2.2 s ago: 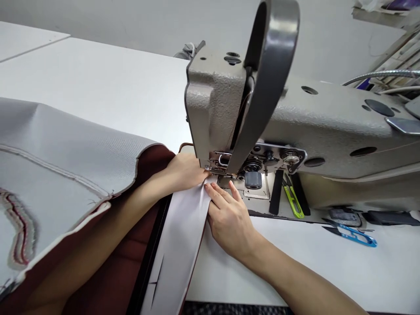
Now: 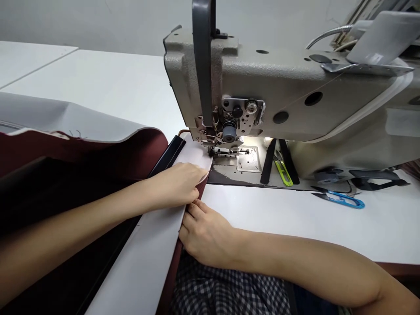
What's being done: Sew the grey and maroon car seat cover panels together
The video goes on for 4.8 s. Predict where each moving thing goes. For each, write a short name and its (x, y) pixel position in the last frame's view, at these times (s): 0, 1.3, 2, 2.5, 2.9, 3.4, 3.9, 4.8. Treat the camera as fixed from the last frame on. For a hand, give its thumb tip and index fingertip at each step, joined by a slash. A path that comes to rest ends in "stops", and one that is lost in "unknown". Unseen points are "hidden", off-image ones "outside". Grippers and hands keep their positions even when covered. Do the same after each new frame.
grey and maroon car seat cover: (98, 197) (114, 182) (115, 191) (131, 178) (127, 181) (89, 186) stops
black fabric strap: (268, 162) (268, 162) (268, 162) (268, 162) (266, 160) (214, 198) (196, 213) (196, 184)
left hand: (189, 187)/(195, 189) (188, 170)/(206, 167) (198, 179)/(206, 177) (207, 175)/(209, 164) (213, 176)/(211, 163) (208, 176)/(220, 178) (214, 191)/(216, 197) (202, 172)/(205, 178)
right hand: (182, 235)/(180, 226) (189, 238)/(195, 201) (183, 246)/(180, 236) (247, 190)/(236, 192) (266, 174)/(267, 180) (223, 231)/(216, 224) (211, 201)/(212, 200) (216, 184)/(214, 172)

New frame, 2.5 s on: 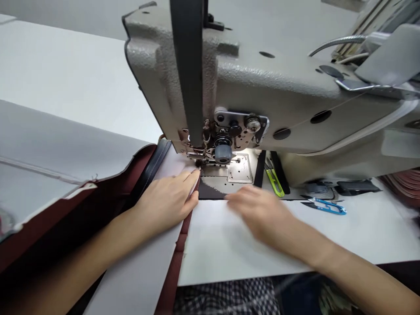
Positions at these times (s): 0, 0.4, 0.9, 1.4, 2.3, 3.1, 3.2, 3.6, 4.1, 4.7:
grey and maroon car seat cover: (92, 201) (84, 208) (6, 235) (6, 235) (6, 235) (53, 209) (52, 211) (54, 211) (47, 210) (17, 258)
black fabric strap: (260, 169) (259, 172) (207, 235) (184, 261) (183, 216) (194, 174) (192, 175) (190, 169) (192, 164) (186, 168)
left hand: (195, 190)/(196, 176) (202, 192)/(199, 174) (198, 202)/(210, 196) (206, 227)/(208, 228) (190, 201)/(194, 204) (187, 171)/(188, 174) (184, 172)/(188, 174) (180, 175)/(192, 172) (186, 170)/(191, 170) (174, 209)/(183, 201)
right hand: (241, 209)/(229, 210) (259, 186)/(260, 192) (218, 273)/(209, 268) (203, 241)/(203, 238) (207, 207)/(205, 192) (196, 216)/(182, 202) (197, 214)/(183, 204) (201, 202)/(184, 202) (210, 193)/(195, 193) (183, 303)/(169, 258)

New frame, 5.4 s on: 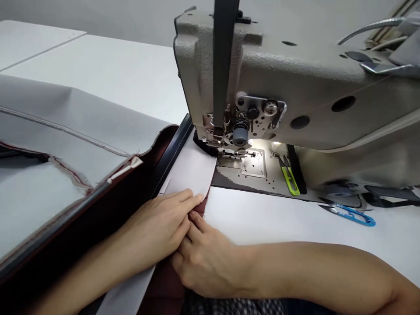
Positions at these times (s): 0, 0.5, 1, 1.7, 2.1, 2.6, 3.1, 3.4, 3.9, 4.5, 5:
grey and maroon car seat cover: (98, 188) (109, 173) (110, 170) (102, 156) (96, 159) (95, 155) (92, 164) (53, 199) (92, 148) (125, 129) (134, 133)
left hand: (186, 211)/(204, 204) (198, 185)/(211, 183) (196, 185)/(210, 183) (198, 167)/(209, 170) (195, 178)/(208, 181) (201, 171)/(208, 176) (200, 174)/(207, 176) (192, 202)/(210, 189) (193, 188)/(210, 186) (206, 174)/(215, 173) (217, 180)/(222, 169)
right hand: (177, 264)/(174, 249) (191, 224)/(187, 217) (190, 234)/(187, 225) (203, 179)/(203, 183) (201, 210)/(196, 194) (190, 233)/(179, 219) (195, 212)/(189, 208) (198, 231)/(193, 223) (199, 207)/(194, 206) (225, 204)/(219, 204) (306, 191)/(294, 189)

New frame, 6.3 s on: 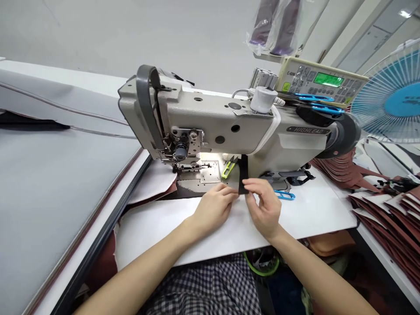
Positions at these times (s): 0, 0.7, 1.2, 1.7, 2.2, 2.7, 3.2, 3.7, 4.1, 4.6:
grey and maroon car seat cover: (66, 184) (66, 184) (33, 206) (23, 192) (26, 194) (35, 187) (20, 191) (25, 181) (34, 178) (31, 176)
black fabric strap: (243, 175) (204, 236) (154, 201) (164, 201) (162, 189) (166, 187) (167, 179) (159, 170) (153, 169) (153, 169)
black fabric strap: (244, 179) (248, 190) stops
left hand: (232, 199)/(240, 198) (200, 218)/(210, 214) (164, 205)/(169, 201) (157, 199)/(161, 207) (164, 186)/(168, 190) (168, 185)/(167, 191) (163, 177)/(171, 181) (158, 185)/(165, 190) (162, 189)/(170, 193) (163, 177)/(172, 180)
right hand: (252, 194)/(247, 192) (208, 223)/(210, 231) (199, 207)/(193, 193) (171, 207)/(169, 203) (171, 213)/(169, 207) (172, 213)/(168, 209) (173, 203)/(167, 198) (182, 185)/(172, 190) (183, 186)/(168, 190) (184, 185)/(171, 184)

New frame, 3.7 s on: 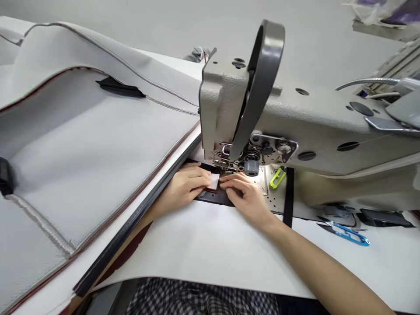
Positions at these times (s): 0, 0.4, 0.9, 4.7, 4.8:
grey and maroon car seat cover: (98, 162) (106, 160) (103, 153) outside (14, 198)
left hand: (206, 184)/(211, 190) (210, 190)/(216, 195) (209, 173)/(216, 178) (107, 122)/(94, 130) (108, 115)/(99, 126)
right hand: (228, 189)/(218, 192) (229, 190)/(213, 190) (229, 187)/(215, 182) outside/(112, 288) outside/(107, 290)

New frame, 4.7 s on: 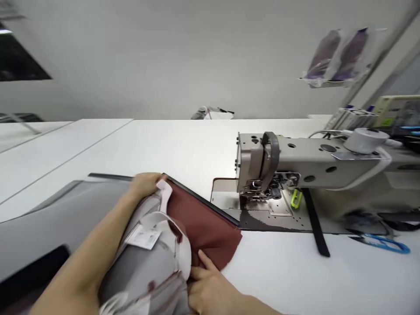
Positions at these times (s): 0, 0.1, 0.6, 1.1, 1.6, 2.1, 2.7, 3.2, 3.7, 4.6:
grey and maroon car seat cover: (125, 245) (135, 233) (132, 239) (154, 229) (170, 222) (173, 223) (172, 224) (172, 235) (175, 241) (175, 245)
left hand: (168, 174)/(160, 181) (169, 169)/(162, 177) (199, 195)/(198, 190) (232, 216)/(231, 220) (240, 214)/(232, 221) (241, 218)/(233, 220) (240, 218)/(232, 220) (242, 197)/(238, 199) (242, 194)/(237, 197) unknown
right hand: outside outside (197, 221)/(199, 224) (209, 291)/(209, 255) (226, 255)/(225, 236) (227, 258)/(226, 248) (235, 240)/(235, 252) (246, 215)/(249, 226) (249, 216)/(251, 226) (249, 214)/(250, 222)

